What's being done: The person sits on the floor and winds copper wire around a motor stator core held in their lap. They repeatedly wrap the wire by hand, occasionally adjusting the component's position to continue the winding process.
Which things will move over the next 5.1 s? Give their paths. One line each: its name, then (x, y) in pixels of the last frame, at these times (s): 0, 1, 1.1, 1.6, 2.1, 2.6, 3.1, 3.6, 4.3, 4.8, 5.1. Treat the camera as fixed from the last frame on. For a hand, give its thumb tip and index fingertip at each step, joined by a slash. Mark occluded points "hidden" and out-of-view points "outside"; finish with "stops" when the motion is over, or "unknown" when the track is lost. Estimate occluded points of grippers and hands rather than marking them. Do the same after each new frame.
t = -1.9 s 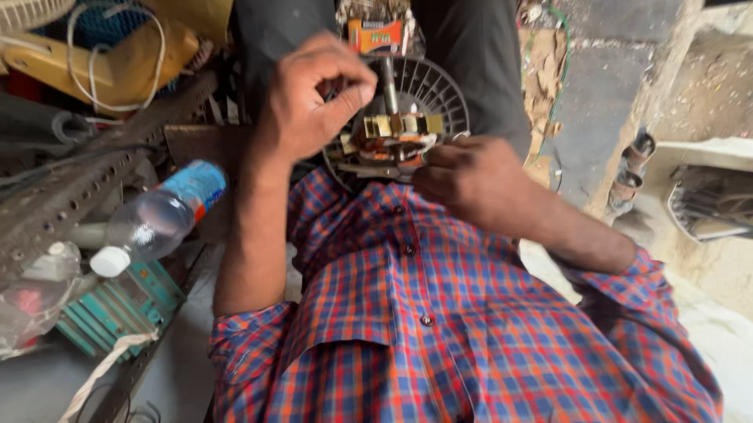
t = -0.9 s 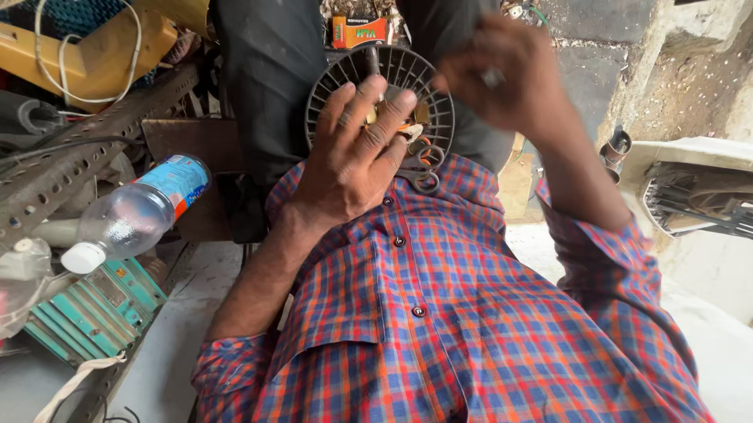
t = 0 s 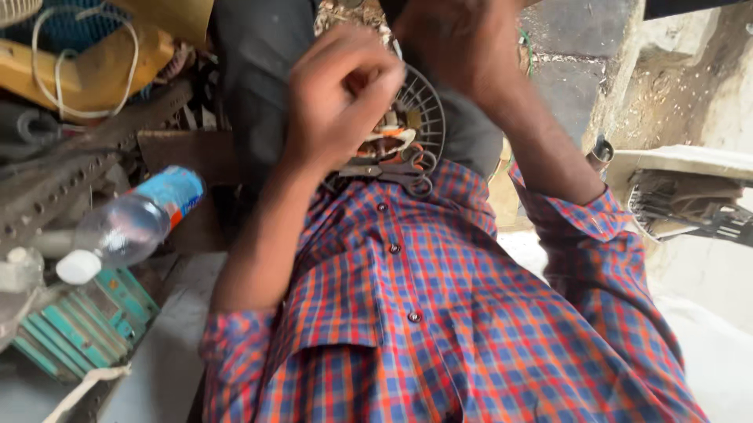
motor stator core with copper windings: (386, 134) (393, 120) (397, 132) (393, 126) (370, 131) (387, 123) (385, 135) (407, 128) (398, 130) (391, 135) (341, 126)
left hand: (387, 68)/(385, 71) (367, 124)/(371, 110) (376, 143)/(379, 119) (394, 105)/(397, 103) (392, 109)/(393, 98) (407, 64)/(385, 61) (384, 147)/(391, 134) (414, 151)/(416, 119) (421, 140)/(408, 103) (387, 126)/(381, 119) (339, 78)/(337, 53)
right hand: (414, 41)/(419, 35) (440, 145)/(434, 140) (422, 91)/(426, 93) (426, 161)/(413, 153) (423, 146)/(419, 144) (415, 46)/(413, 45) (431, 132)/(427, 122) (389, 81)/(389, 72) (393, 77)/(396, 68) (382, 82)/(383, 73) (370, 63)/(376, 48)

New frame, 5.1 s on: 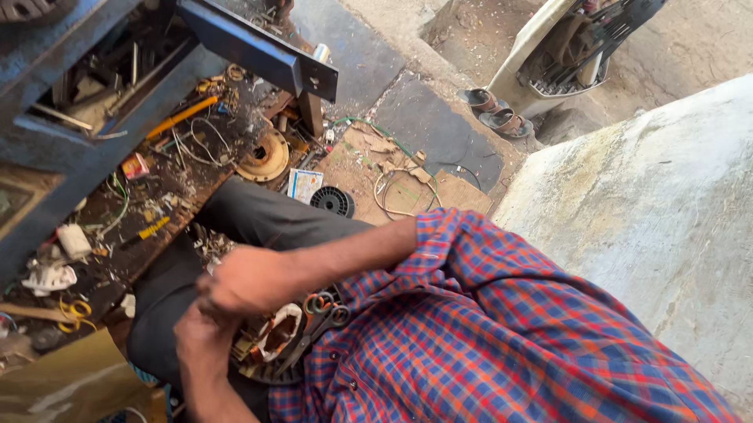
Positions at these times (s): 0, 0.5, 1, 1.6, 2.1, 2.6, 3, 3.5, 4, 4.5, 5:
motor stator core with copper windings: (271, 334) (271, 329) (271, 331) (271, 338) (250, 341) (265, 335) (254, 328) (266, 333) (241, 334) (257, 330) (241, 354)
left hand: (238, 314)/(223, 303) (251, 312)/(244, 303) (250, 313)/(244, 305) (242, 303)/(233, 288) (217, 336)/(209, 332) (237, 296)/(234, 299) (257, 330)/(256, 330) (238, 297)/(230, 304) (242, 347)/(238, 345) (256, 344)/(247, 340) (216, 329)/(215, 330)
right hand: (220, 313)/(214, 303) (279, 246)/(281, 235) (257, 218)/(253, 198) (273, 317)/(261, 316) (268, 297)/(250, 291) (231, 277)/(233, 266) (321, 310)/(313, 311) (231, 263)/(226, 258) (251, 274)/(247, 271) (291, 302)/(283, 301) (308, 326)/(300, 323)

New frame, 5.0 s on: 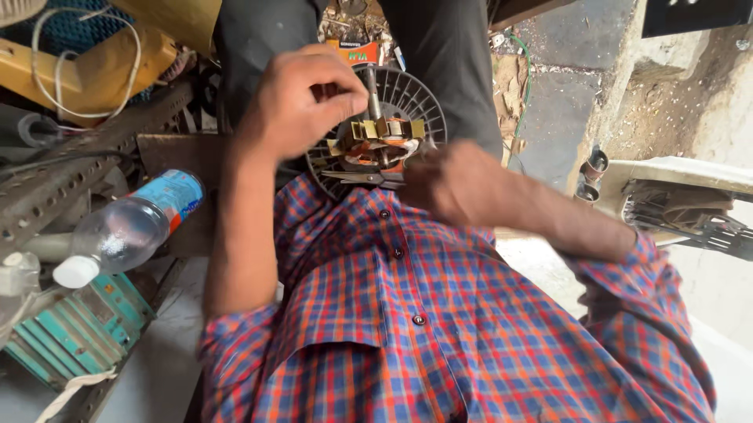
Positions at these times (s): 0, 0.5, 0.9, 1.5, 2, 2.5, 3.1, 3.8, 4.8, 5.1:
motor stator core with copper windings: (380, 141) (378, 139) (406, 136) (411, 135) (406, 144) (379, 145) (371, 144) (377, 144) (397, 145) (380, 141)
left hand: (393, 95)/(386, 94) (402, 94)/(386, 88) (393, 143)/(393, 138) (400, 151)/(405, 139) (400, 131)/(402, 114) (393, 91)/(394, 84) (400, 92)/(394, 83) (402, 93)/(390, 89) (393, 157)/(394, 144) (412, 95)/(400, 81)
right hand: (417, 181)/(414, 171) (423, 94)/(421, 94) (432, 82)/(436, 77) (427, 99)/(430, 88) (437, 144)/(432, 144) (407, 171)/(412, 163) (411, 153)/(418, 149) (414, 83)/(419, 85) (421, 108)/(425, 98) (411, 88)/(413, 81)

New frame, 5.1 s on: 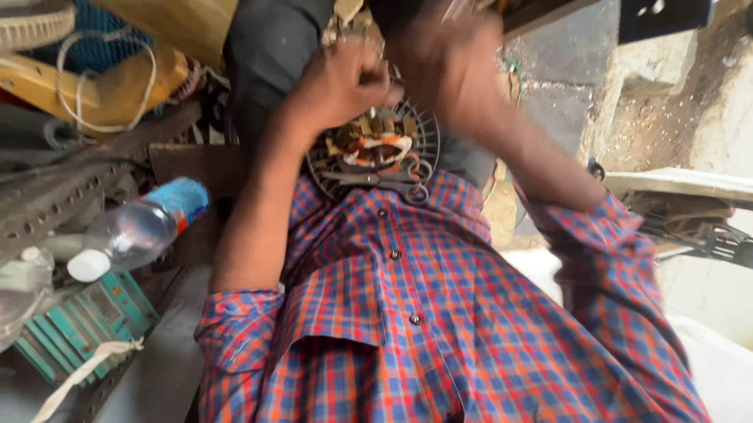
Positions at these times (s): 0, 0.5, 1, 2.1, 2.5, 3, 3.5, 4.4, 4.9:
motor stator core with copper windings: (374, 139) (388, 144) (404, 137) (387, 140) (404, 145) (405, 146) (390, 147) (388, 141) (371, 143)
left hand: (403, 96)/(392, 85) (397, 103)/(385, 97) (384, 150)/(384, 145) (380, 173)/(384, 151) (411, 150)/(421, 124) (419, 147)/(422, 129) (386, 138)/(383, 127) (387, 154)/(381, 132) (375, 73)/(372, 67)
right hand: (403, 94)/(405, 88) (406, 65)/(406, 62) (417, 109)/(415, 101) (400, 124)/(398, 114) (385, 107)/(382, 98) (385, 102)/(386, 92) stops

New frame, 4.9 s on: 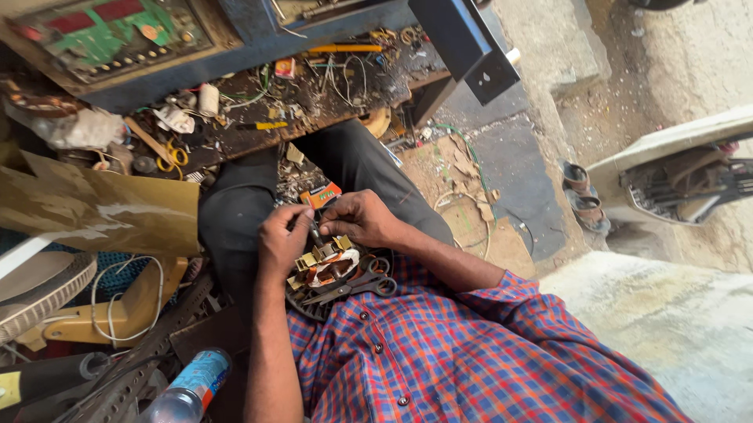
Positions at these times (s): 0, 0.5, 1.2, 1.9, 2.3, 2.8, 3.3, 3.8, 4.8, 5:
left hand: (308, 209)/(305, 205) (304, 208)/(302, 209) (304, 207)/(301, 208) (306, 238)/(306, 231) (302, 246)/(301, 247) (314, 272)/(309, 258) (321, 245)/(319, 240) (316, 223)/(304, 226) (325, 264)/(326, 264) (304, 231)/(302, 233)
right hand: (322, 231)/(324, 222) (321, 231)/(323, 223) (323, 227)/(325, 221) (364, 275)/(355, 268) (318, 201)/(325, 195) (352, 230)/(349, 225) (376, 266)/(376, 261) (323, 188)/(326, 183) (363, 246)/(362, 244) (323, 193)/(325, 188)

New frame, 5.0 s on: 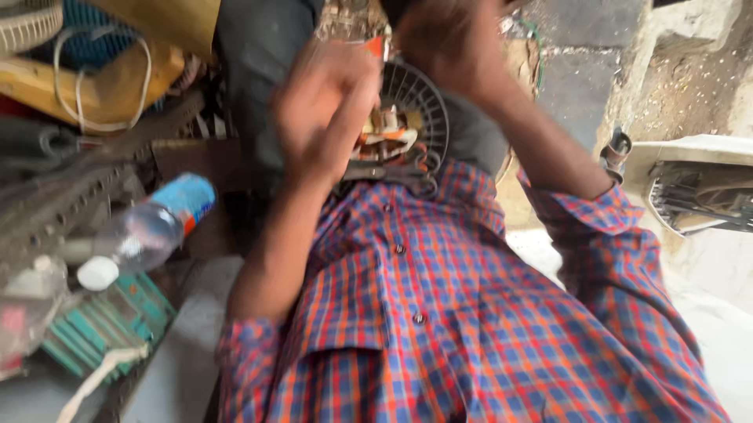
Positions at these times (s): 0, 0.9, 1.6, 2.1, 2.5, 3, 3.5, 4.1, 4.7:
motor stator core with copper windings: (386, 134) (378, 133) (378, 137) (396, 127) (391, 139) (361, 133) (378, 130) (397, 133) (402, 116)
left hand: (377, 84)/(371, 86) (391, 76)/(370, 78) (405, 70)/(385, 59) (374, 118)/(375, 113) (398, 131)/(387, 106) (396, 104)/(397, 93) (391, 76)/(370, 68) (377, 125)/(380, 124) (387, 141)/(388, 135)
right hand: (404, 42)/(408, 37) (413, 42)/(419, 33) (405, 32)/(409, 26) (404, 65)/(409, 61) (424, 171)/(418, 163) (412, 140)/(414, 137) (404, 28)/(409, 20) (412, 37)/(414, 36) (413, 71)/(418, 60)

